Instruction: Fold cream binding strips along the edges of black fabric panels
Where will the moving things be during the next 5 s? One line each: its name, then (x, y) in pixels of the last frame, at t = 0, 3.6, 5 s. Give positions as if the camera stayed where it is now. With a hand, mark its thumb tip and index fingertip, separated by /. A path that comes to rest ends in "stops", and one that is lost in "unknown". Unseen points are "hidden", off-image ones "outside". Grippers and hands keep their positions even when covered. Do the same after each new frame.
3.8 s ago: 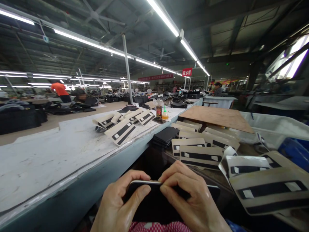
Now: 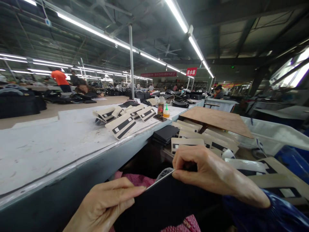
black fabric panel with cream backing: (159, 205) (147, 173) (167, 190)
left hand: (136, 193)/(150, 188) (132, 171)/(135, 169) (145, 189)/(153, 175)
right hand: (175, 171)/(180, 177) (168, 176)/(159, 162) (173, 156)/(177, 166)

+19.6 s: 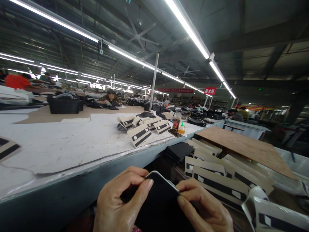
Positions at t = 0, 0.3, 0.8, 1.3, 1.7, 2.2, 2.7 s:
black fabric panel with cream backing: (158, 205) (160, 206) (159, 204) (161, 203) (165, 206) (166, 209) (166, 203)
left hand: (147, 178)/(148, 194) (149, 177)/(147, 195) (148, 175)/(143, 196) (150, 176)/(148, 168) (148, 184)/(163, 173) (150, 186)/(155, 186) (151, 181)/(156, 177)
right hand: (179, 193)/(180, 208) (179, 192)/(181, 208) (179, 194)/(181, 208) (182, 193)/(182, 207) (185, 192)/(187, 207) (185, 190)/(187, 206) (175, 185)/(172, 190)

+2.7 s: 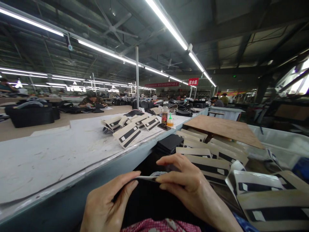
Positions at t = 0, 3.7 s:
right hand: (161, 179)/(157, 185) (162, 174)/(168, 181)

